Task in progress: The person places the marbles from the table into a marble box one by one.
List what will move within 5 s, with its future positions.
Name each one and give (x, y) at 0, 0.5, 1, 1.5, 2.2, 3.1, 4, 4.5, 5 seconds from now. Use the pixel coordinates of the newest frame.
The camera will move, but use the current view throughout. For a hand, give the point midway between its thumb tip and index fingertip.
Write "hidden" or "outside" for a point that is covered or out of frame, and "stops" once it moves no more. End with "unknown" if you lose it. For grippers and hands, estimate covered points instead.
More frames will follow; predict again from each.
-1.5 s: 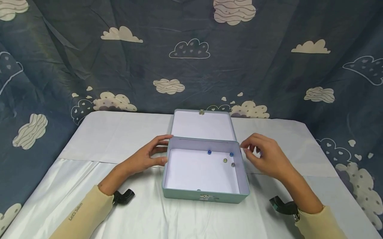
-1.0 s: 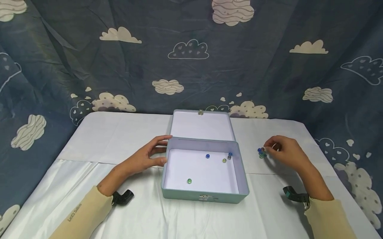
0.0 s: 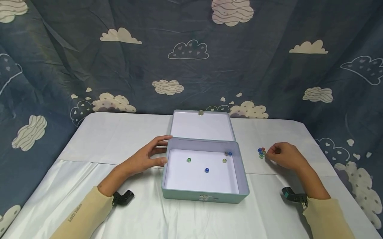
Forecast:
light blue glass marble: (266, 155) (266, 157) (259, 149) (235, 151) (229, 153) (230, 167) stops
pale yellow-green glass marble: (264, 153) (264, 153) hidden hidden hidden hidden (264, 152) (265, 152) (256, 146)
right hand: (273, 155) (272, 158) (263, 149) (240, 150) (235, 154) (260, 141) (270, 150) (272, 152) (261, 147)

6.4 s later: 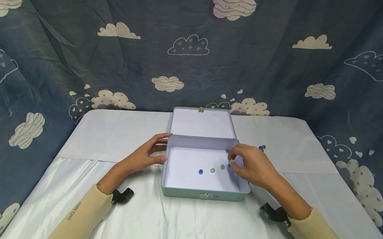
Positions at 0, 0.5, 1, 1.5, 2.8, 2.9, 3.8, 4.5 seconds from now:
pale yellow-green glass marble: (231, 161) (225, 159) (227, 173) (229, 188) stops
red glass marble: (264, 147) (264, 147) (264, 147) hidden (264, 148) (265, 148) (264, 145) (250, 148)
right hand: (235, 162) (231, 161) (231, 160) (254, 142) (269, 147) (269, 147) (268, 145) (254, 147)

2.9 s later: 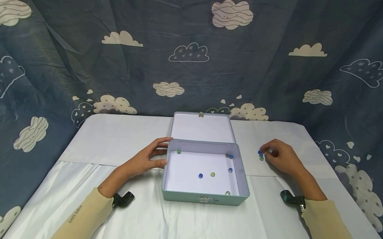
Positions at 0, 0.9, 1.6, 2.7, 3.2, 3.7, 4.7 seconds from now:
red glass marble: (263, 151) (262, 148) (248, 150) (223, 159) (224, 162) stops
right hand: (268, 151) (267, 149) (253, 150) (228, 160) (230, 157) (244, 148) (265, 149)

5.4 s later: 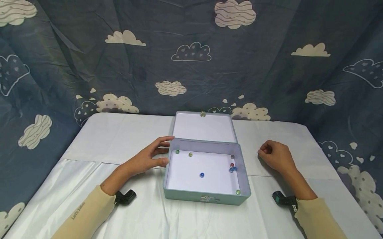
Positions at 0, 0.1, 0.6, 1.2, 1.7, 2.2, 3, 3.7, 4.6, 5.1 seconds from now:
dark blue glass marble: (260, 153) (260, 153) (259, 152) (258, 146) (252, 145) (244, 148) (232, 156) (215, 169) stops
right hand: (265, 150) (266, 151) (265, 150) (264, 147) (257, 145) (249, 148) (237, 158) (233, 156) (258, 144) (266, 148)

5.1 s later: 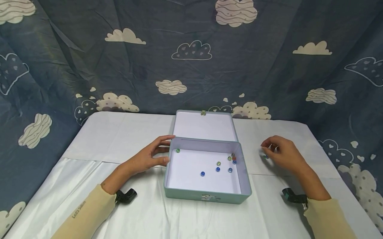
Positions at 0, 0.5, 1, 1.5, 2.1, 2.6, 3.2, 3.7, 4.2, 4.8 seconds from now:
blue glass marble: hidden (268, 156) (269, 157) (265, 152) (257, 150) (249, 153) (240, 161) (174, 160) stops
right hand: (267, 147) (270, 154) (271, 155) (269, 151) (260, 150) (253, 154) (244, 163) (242, 164) (249, 156) (261, 151)

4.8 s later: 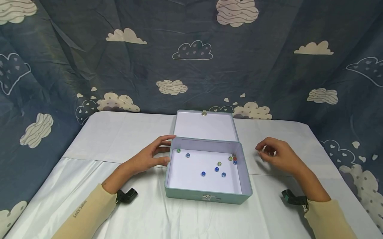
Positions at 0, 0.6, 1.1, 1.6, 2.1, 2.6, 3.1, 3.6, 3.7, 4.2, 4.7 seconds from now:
green glass marble: hidden (265, 157) (264, 157) (263, 156) (258, 151) (251, 151) (240, 154) (233, 156) (232, 156) (231, 158) (225, 164)
right hand: (262, 151) (266, 155) (267, 156) (267, 155) (262, 152) (255, 151) (243, 155) (237, 157) (237, 158) (236, 159) (242, 154)

